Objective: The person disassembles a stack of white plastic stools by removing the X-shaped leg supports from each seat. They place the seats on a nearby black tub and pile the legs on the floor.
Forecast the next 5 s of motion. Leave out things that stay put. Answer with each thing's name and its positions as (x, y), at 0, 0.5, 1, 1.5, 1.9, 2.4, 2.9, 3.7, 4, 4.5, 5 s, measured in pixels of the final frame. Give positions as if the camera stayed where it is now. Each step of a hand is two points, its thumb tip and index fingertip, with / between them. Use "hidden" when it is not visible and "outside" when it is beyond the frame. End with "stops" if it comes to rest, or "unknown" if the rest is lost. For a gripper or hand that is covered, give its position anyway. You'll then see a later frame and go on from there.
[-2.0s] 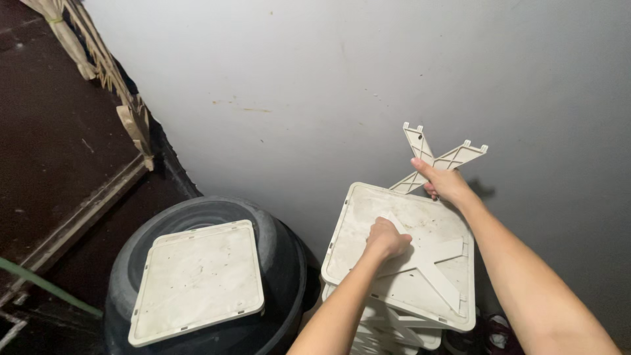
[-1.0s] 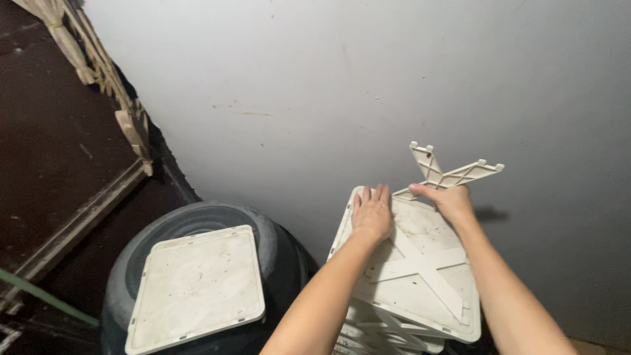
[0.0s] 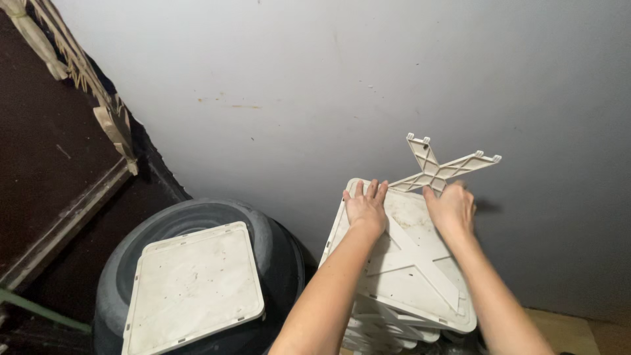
white X-shaped leg support: (434, 175) (431, 173) (519, 115) (470, 214) (447, 252) (443, 240) outside outside outside stops
white X-shaped leg support: (417, 256) (417, 256) (417, 256) (417, 256) (417, 256) (436, 250) outside outside outside stops
white square plastic seat: (398, 254) (398, 254) (398, 254) (398, 254) (398, 254) (398, 254) (398, 254) (398, 254) (398, 254) (435, 250) (427, 247)
white X-shaped leg support: hidden hidden hidden (443, 339) (443, 339) (443, 339) (443, 339) (443, 339) (443, 339) (436, 313) (427, 313)
left hand: (377, 209)/(384, 182) (381, 209)/(379, 188) (376, 217)/(375, 193) (380, 195)/(387, 188) (393, 241)/(391, 225) (415, 249)/(401, 230) outside outside/(351, 342) (436, 336)/(411, 299) (441, 309)/(422, 304) (433, 315)/(414, 314)
right hand: (424, 190)/(450, 195) (406, 172)/(411, 184) (489, 123)/(479, 129) (472, 226)/(464, 238) (461, 285)/(457, 252) (452, 251)/(464, 236) outside outside (474, 325)/(483, 311) (511, 303)/(488, 290) (489, 304)/(489, 292)

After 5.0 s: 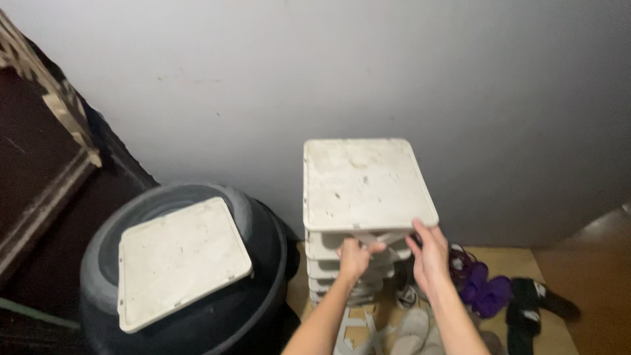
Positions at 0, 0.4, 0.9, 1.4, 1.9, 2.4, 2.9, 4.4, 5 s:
white square plastic seat: (366, 184) (366, 184) (366, 174) (369, 178) (371, 177) (369, 187) (367, 174) (369, 201) (374, 173)
white X-shaped leg support: hidden hidden hidden hidden hidden (302, 197) (304, 182) stops
left hand: (382, 245)/(368, 250) (318, 225)/(300, 212) (317, 199)/(303, 172) (316, 200)/(311, 178) (303, 216)/(302, 183) (312, 173)/(308, 154) (314, 171)/(312, 160) (396, 138)/(384, 145) (393, 98)/(381, 112)
right hand: (419, 222)/(420, 215) (374, 219)/(382, 197) (326, 216)/(313, 188) (320, 214)/(310, 188) (329, 221)/(309, 179) (302, 153)/(310, 140) (308, 134)/(316, 135) (393, 163)/(387, 165) (421, 150)/(410, 159)

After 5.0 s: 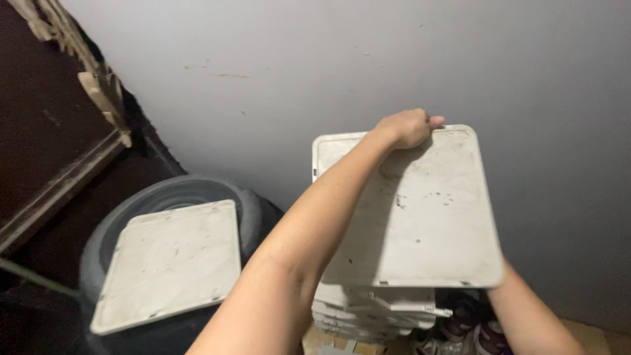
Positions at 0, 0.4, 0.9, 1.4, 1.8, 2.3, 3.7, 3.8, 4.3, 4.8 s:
white square plastic seat: (404, 207) (354, 199) (206, 246) (192, 256) stops
white X-shaped leg support: (406, 307) (406, 307) (406, 307) (406, 307) (385, 273) (398, 268) outside (332, 342) stops
white X-shaped leg support: (307, 211) (307, 211) (307, 211) (307, 211) (307, 211) (307, 211) (307, 211) (307, 211) (320, 204) (322, 200)
left hand: (443, 118)/(426, 132) (390, 105)/(379, 118) (217, 163)/(215, 165) (211, 238)/(210, 227) (349, 280)/(349, 266) (358, 281)/(364, 277) (323, 273)/(318, 262) (327, 274)/(317, 261) (340, 262)/(326, 247) (338, 262)/(324, 254)
right hand: (473, 187)/(456, 194) (413, 181)/(402, 179) (230, 226)/(227, 227) (264, 230)/(269, 228) (411, 271)/(401, 250) (401, 279)/(419, 267) (379, 354)/(384, 351) (386, 337)/(396, 340) (317, 231)/(333, 238) (324, 211)/(331, 218)

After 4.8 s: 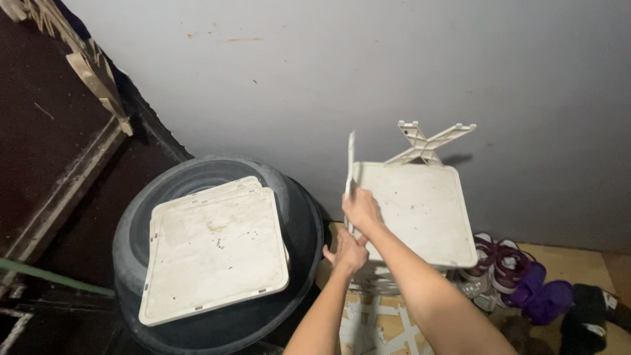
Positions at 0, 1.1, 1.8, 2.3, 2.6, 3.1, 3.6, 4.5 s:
white X-shaped leg support: (350, 183) (433, 286) outside hidden hidden hidden hidden hidden
white X-shaped leg support: (424, 147) (424, 147) (424, 147) (428, 147) (424, 151) (471, 128) (433, 206) (403, 337)
left hand: (364, 242)/(347, 234) (426, 280)/(417, 282) (415, 260)/(417, 259) (402, 215)/(382, 173) (406, 223)/(386, 174) (404, 220)/(383, 173) (389, 195)/(387, 186) (371, 276)/(368, 279)
right hand: (346, 192)/(353, 198) (432, 308)/(429, 307) (434, 303)/(431, 305) (404, 153)/(452, 148) (391, 157)/(437, 157) (452, 125)/(458, 137) (408, 208)/(407, 224) (425, 322)/(426, 330)

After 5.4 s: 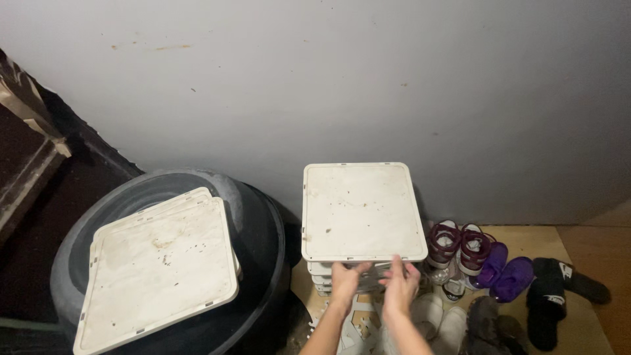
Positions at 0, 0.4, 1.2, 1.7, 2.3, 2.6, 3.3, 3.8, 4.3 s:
white square plastic seat: (362, 211) (366, 212) (355, 214) (358, 209) (349, 211) (359, 210) (371, 206) (377, 213) (374, 210)
left hand: (367, 263)/(356, 257) (337, 254)/(342, 253) (334, 258)/(341, 263) (379, 263)/(379, 275) (417, 240)/(422, 222) (422, 248)/(429, 233) (315, 226)/(314, 211) (321, 230)/(320, 216) (316, 234)/(317, 227)
right hand: (398, 261)/(400, 264) (373, 259)/(352, 262) (369, 251)/(352, 252) (402, 271)/(407, 257) (390, 258)/(390, 252) (388, 255)/(387, 252) (363, 273)/(366, 283) (297, 243)/(307, 238) (317, 261)/(327, 262)

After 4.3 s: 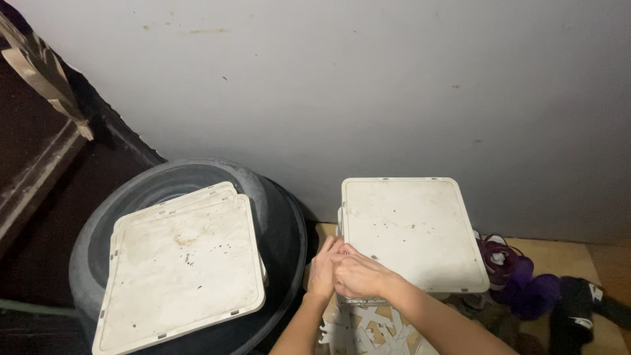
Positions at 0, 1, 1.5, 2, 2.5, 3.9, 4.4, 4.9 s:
white square plastic seat: (411, 234) (411, 241) (408, 222) (414, 232) (396, 242) stops
left hand: (343, 255)/(344, 246) (347, 221)/(345, 197) (348, 225)/(347, 212) (345, 223)/(349, 206) (437, 184)/(427, 183) (424, 166)/(411, 181) (431, 163)/(419, 178) (505, 322)/(506, 277)
right hand: (342, 286)/(354, 288) (338, 193)/(340, 188) (346, 183)/(350, 182) (396, 177)/(394, 166) (461, 207)/(452, 198) (440, 319)/(439, 298) (433, 299)/(428, 295) (435, 295)/(438, 284)

